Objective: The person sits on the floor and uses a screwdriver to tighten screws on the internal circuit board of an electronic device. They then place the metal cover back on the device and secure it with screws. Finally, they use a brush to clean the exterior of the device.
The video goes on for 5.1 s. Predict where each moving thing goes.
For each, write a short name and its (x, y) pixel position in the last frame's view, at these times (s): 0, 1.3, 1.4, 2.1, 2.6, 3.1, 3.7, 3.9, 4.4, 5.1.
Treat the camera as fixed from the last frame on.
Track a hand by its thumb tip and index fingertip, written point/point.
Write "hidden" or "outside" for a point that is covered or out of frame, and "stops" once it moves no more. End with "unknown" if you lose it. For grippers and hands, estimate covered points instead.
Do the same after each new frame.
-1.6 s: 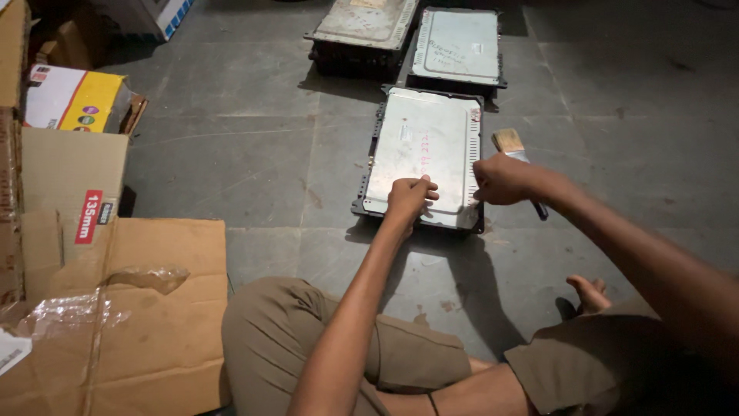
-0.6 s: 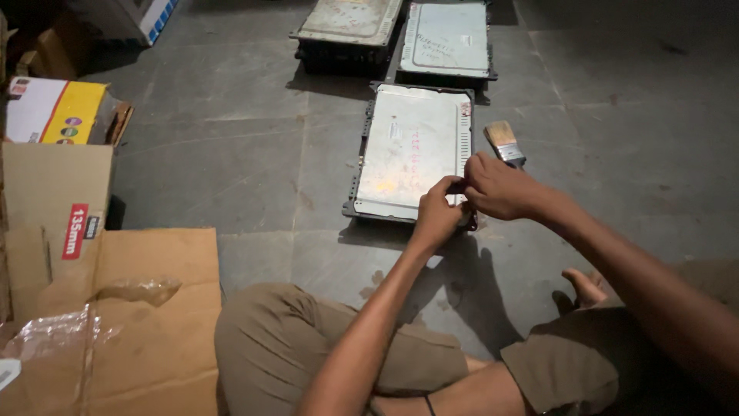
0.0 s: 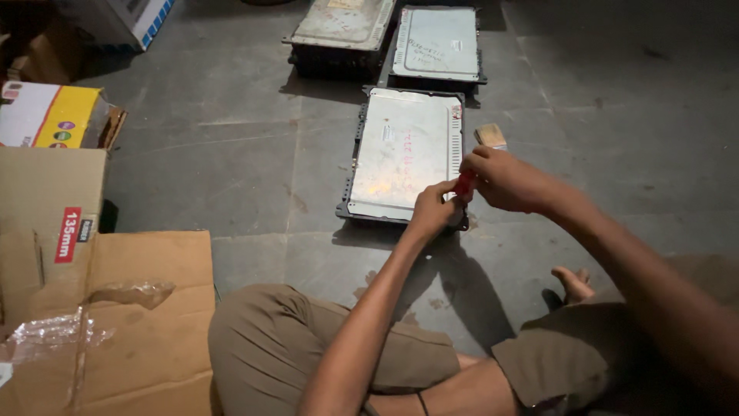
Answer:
left hand: (462, 197)/(466, 182) (465, 202)/(465, 183) (466, 200)/(467, 181) (470, 198)/(466, 183) (468, 199)/(465, 182) (467, 200)/(467, 183) (456, 205)/(469, 185) (464, 201)/(468, 189) (449, 205)/(466, 188) (379, 171)/(385, 161)
right hand: (471, 184)/(464, 171) (465, 189)/(494, 191) (463, 198)/(463, 163) (472, 185)/(490, 175) (466, 187)/(480, 180) (462, 183)/(478, 176) (460, 194)/(488, 190) (467, 191)/(459, 175) (460, 188)/(485, 185) (460, 198)/(467, 185)

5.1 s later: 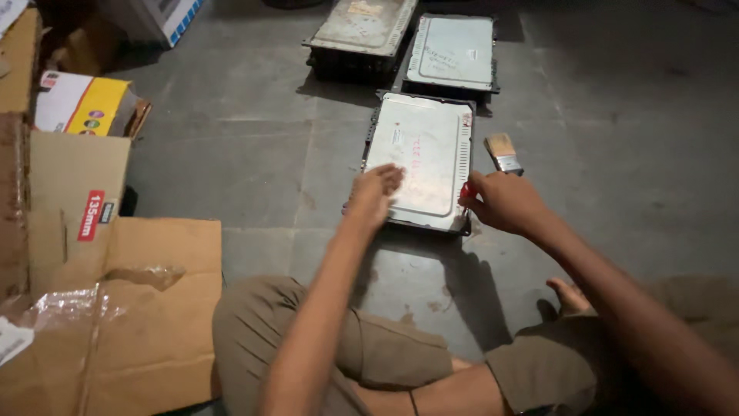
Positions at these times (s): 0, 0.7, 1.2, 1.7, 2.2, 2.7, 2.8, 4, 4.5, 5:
black amplifier with silver cover and pink writing: (417, 159) (417, 159) (417, 159) (417, 159) (417, 159) (417, 159) (417, 159) (417, 159) (416, 162) (429, 170)
stubby red-handled screwdriver: (468, 192) (395, 151) (392, 160) (395, 159) (392, 154) (394, 158) (396, 159) (390, 170) (465, 159) (492, 166)
left hand: (390, 174)/(396, 164) (359, 165)/(358, 168) (362, 166)/(361, 168) (366, 168)/(361, 167) (367, 170)/(362, 162) (365, 168)/(362, 167) (366, 168)/(362, 168) (374, 185)/(371, 181) (366, 202)/(351, 202) (403, 224)/(403, 223)
right hand: (467, 200)/(474, 189) (393, 146)/(395, 146) (394, 156)/(397, 156) (395, 157)/(398, 155) (399, 147)/(396, 149) (398, 152)/(398, 153) (397, 154)/(398, 154) (393, 179)/(392, 155) (456, 162)/(464, 151) (484, 179)/(495, 157)

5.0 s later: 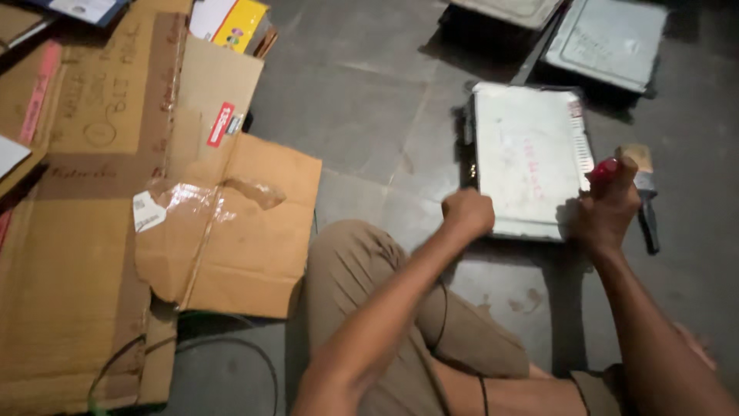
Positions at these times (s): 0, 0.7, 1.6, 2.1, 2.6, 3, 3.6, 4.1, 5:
black amplifier with silver cover and pink writing: (530, 162) (524, 198) (534, 189) stops
stubby red-handled screwdriver: (603, 172) (603, 154) (447, 145) (437, 147) (443, 151) (437, 151) stops
left hand: (480, 213)/(479, 212) (568, 274)/(556, 263) (424, 164)/(410, 166) (417, 161)/(412, 165) (447, 157)/(436, 150) (437, 149)/(433, 142) (437, 164)/(432, 148) (438, 161)/(437, 139) (442, 163)/(429, 135)
right hand: (588, 184)/(611, 163) (587, 177)/(609, 144) (439, 153)/(448, 139) (434, 159)/(442, 139) (432, 165)/(447, 153) (452, 151)/(436, 133) (435, 150)/(433, 136) (434, 147)/(441, 141) (430, 150)/(439, 146)

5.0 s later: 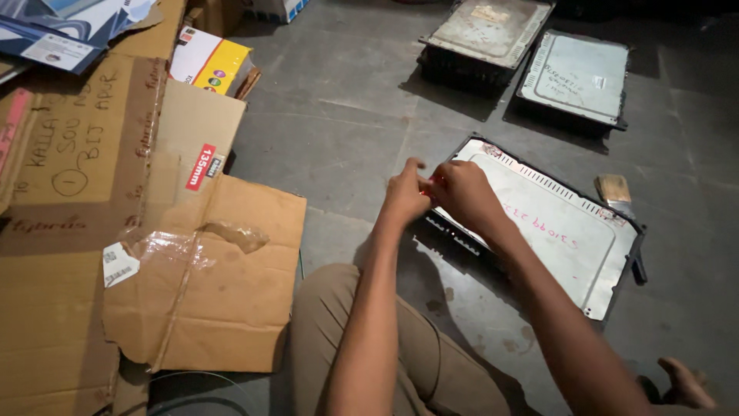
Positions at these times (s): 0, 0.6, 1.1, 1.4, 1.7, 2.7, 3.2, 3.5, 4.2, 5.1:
black amplifier with silver cover and pink writing: (529, 225) (529, 225) (529, 225) (529, 225) (529, 225) (529, 225) (529, 231) (533, 239) (522, 217) (554, 201)
stubby red-handled screwdriver: (430, 185) (436, 182) (432, 184) (439, 181) (431, 186) (426, 181) (361, 183) (274, 347) hidden (200, 167)
left hand: (438, 197)/(424, 169) (435, 185)/(425, 171) (438, 197)/(417, 155) (434, 193)/(430, 159) (428, 194)/(422, 161) (428, 190)/(425, 170) (384, 186)/(365, 187) (288, 351)/(268, 352) (356, 400)/(341, 392) (237, 196)/(232, 172)
right hand: (426, 185)/(435, 181) (425, 189)/(441, 183) (433, 188)/(429, 171) (429, 188)/(448, 181) (436, 192)/(430, 178) (429, 192)/(430, 179) (536, 294)/(544, 252) (603, 329)/(597, 278) (583, 270)/(574, 239) (566, 275)/(599, 218)

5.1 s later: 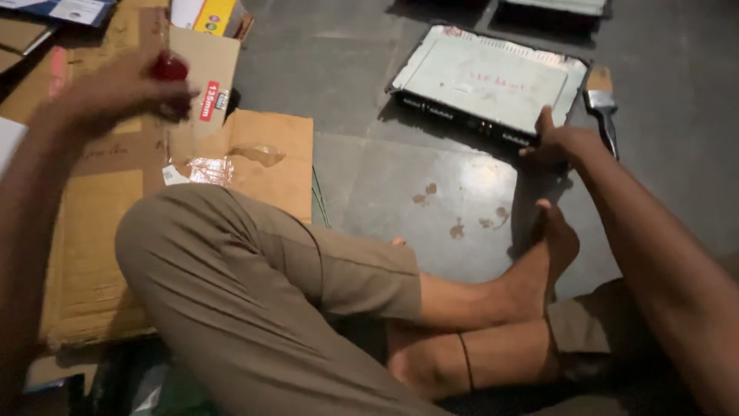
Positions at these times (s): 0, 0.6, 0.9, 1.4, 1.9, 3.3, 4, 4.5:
black amplifier with silver cover and pink writing: (488, 83) (484, 85) (478, 85) (473, 89) (465, 107) (464, 139) (457, 135) (455, 135)
stubby red-handled screwdriver: (170, 74) (396, 109) (389, 124) (388, 117) (383, 140) hidden (403, 182) (402, 184)
left hand: (201, 94)/(198, 81) (393, 116)/(404, 94) (389, 128)/(390, 96) (380, 120)/(385, 109) (384, 148)/(384, 142) (399, 188)/(393, 166) (399, 186)/(394, 178) (398, 188)/(392, 179)
right hand: (520, 159)/(551, 104) (519, 143)/(540, 117) (517, 140)/(539, 111) (518, 143)/(538, 114) (535, 146)/(542, 115) (540, 158)/(569, 124) (536, 155)/(559, 157) (553, 147)/(553, 153)

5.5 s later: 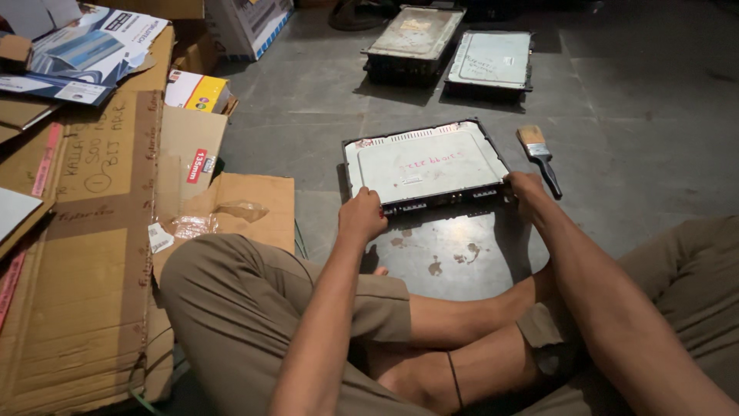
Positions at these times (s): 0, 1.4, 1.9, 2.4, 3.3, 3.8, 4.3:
stubby red-handled screwdriver: (382, 213) (376, 201) (354, 186) (352, 188) (350, 192) hidden hidden
left hand: (380, 217)/(374, 205) (375, 203)/(368, 192) (358, 193)/(348, 186) (352, 198)/(341, 199) (355, 188)/(344, 196) (365, 187)/(342, 194) (380, 195)/(334, 196)
right hand: (507, 179)/(507, 185) (505, 175)/(503, 181) (504, 173)/(502, 183) (499, 181)/(502, 192) (485, 176)/(495, 184) (487, 173)/(498, 178) (492, 177)/(504, 181)

